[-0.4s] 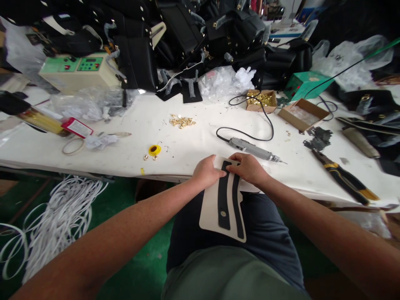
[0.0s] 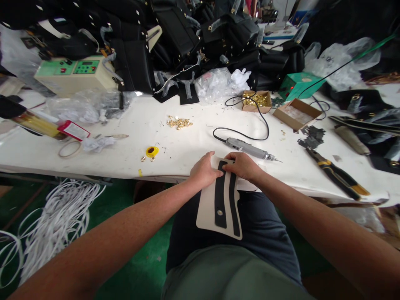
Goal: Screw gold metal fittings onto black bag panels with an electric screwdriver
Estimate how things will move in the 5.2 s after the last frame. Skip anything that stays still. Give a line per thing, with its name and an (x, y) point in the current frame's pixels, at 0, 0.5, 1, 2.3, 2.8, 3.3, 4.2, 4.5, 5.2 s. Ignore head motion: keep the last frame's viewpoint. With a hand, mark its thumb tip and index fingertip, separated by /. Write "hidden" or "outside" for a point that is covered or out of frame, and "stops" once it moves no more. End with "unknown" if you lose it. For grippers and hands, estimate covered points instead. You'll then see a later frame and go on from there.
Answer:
left hand: (221, 173)/(213, 152) (221, 172)/(222, 167) stops
right hand: (225, 168)/(224, 165) (224, 167)/(224, 158) (265, 150)/(264, 149) (234, 163)/(234, 167) (230, 167)/(230, 171) (223, 168)/(222, 171) stops

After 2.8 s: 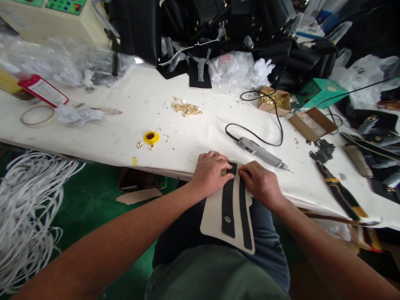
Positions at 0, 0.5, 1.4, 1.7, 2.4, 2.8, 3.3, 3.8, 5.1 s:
gray electric screwdriver: (262, 153) (262, 153) (262, 153) (262, 153) (262, 153) (262, 153) (263, 147) (284, 138) (276, 144)
right hand: (242, 171)/(240, 174) (234, 170)/(233, 174) (233, 169)/(233, 172) (235, 167)/(233, 172) (232, 169)/(233, 170) (242, 161)/(239, 164) (260, 153)/(259, 149) (254, 139)/(260, 148) (243, 152)/(248, 154)

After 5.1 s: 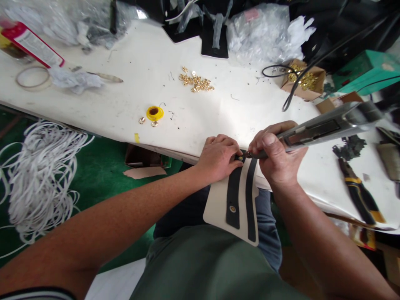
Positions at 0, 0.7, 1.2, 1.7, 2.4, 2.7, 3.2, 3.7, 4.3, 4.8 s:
black and beige bag panel with handle: (233, 198) (233, 199) (235, 199) (234, 199) (233, 198) (229, 198) (230, 198) (231, 194) (229, 187) (233, 200)
gray electric screwdriver: (312, 129) (315, 129) (319, 132) (313, 130) (325, 140) (322, 146) (322, 142) (328, 123) (272, 141) (272, 141)
left hand: (242, 163)/(240, 156) (241, 163)/(240, 157) (241, 163)/(240, 158) (242, 163)/(244, 157) (244, 162)/(245, 157) (241, 162)/(244, 155) (242, 162)/(244, 156) (242, 164)/(244, 155) (238, 162)/(234, 140) (239, 172)/(227, 142)
right hand: (263, 136)/(267, 140) (266, 135)/(268, 138) (263, 139)/(267, 143) (262, 145)/(264, 139) (286, 142)/(282, 144) (282, 146)/(281, 147) (269, 143)/(271, 147) (293, 128)/(271, 122) (256, 155)/(258, 143) (263, 167)/(254, 155)

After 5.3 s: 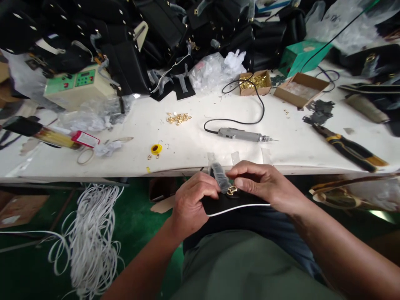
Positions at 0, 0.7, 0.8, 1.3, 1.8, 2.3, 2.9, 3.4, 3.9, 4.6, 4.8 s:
black and beige bag panel with handle: (233, 200) (246, 220) (247, 220) (246, 218) (239, 194) (225, 177) (209, 167) (211, 171) stops
left hand: (228, 201)/(217, 203) (239, 214)/(236, 221) (234, 211)/(235, 222) (236, 210)/(236, 220) (234, 197)/(223, 202) (199, 162)/(191, 153) (212, 183)/(216, 173) (217, 189)/(221, 174) (214, 193)/(221, 179) (211, 196)/(219, 180) (206, 190)/(218, 177)
right hand: (238, 183)/(231, 178) (246, 204)/(245, 209) (247, 205)/(246, 210) (248, 205)/(247, 206) (267, 166)/(253, 166) (247, 188)/(243, 192) (230, 181)/(225, 170) (220, 184)/(216, 177) (226, 186)/(226, 191) (224, 187)/(224, 193) (223, 182)/(222, 191)

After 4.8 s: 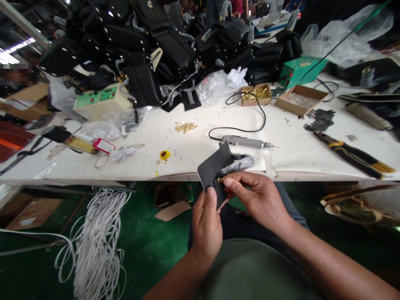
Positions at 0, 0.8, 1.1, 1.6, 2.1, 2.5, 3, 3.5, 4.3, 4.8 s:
black and beige bag panel with handle: (216, 172) (216, 169) (217, 167) (235, 167) (232, 191) (231, 198) (226, 190) (228, 192) stops
left hand: (209, 187)/(221, 178) (210, 189)/(213, 173) (211, 197)/(213, 179) (232, 219)/(241, 195) (222, 177)/(219, 163) (227, 174)/(227, 164) stops
right hand: (225, 180)/(224, 189) (224, 180)/(227, 190) (227, 185)/(232, 199) (247, 177)/(238, 170) (238, 196)/(233, 190) (238, 201)/(237, 201) (234, 197)/(235, 204) (240, 146)/(243, 137) (232, 142)/(238, 137) (240, 143)/(243, 139)

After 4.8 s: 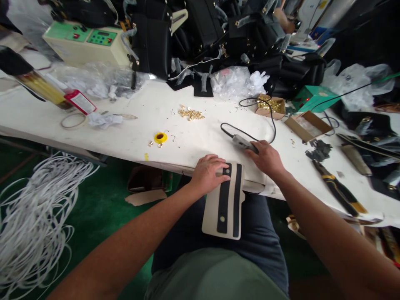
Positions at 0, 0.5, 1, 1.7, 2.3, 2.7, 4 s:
gray electric screwdriver: (251, 148) (283, 134) (266, 139) (263, 140) (262, 137) (264, 138) (250, 151)
right hand: (248, 151)/(250, 147) (256, 136)/(258, 148) (237, 143)/(244, 155) (233, 148)/(239, 155) (230, 145)/(238, 156) (230, 147)/(239, 157) (229, 171)/(226, 168)

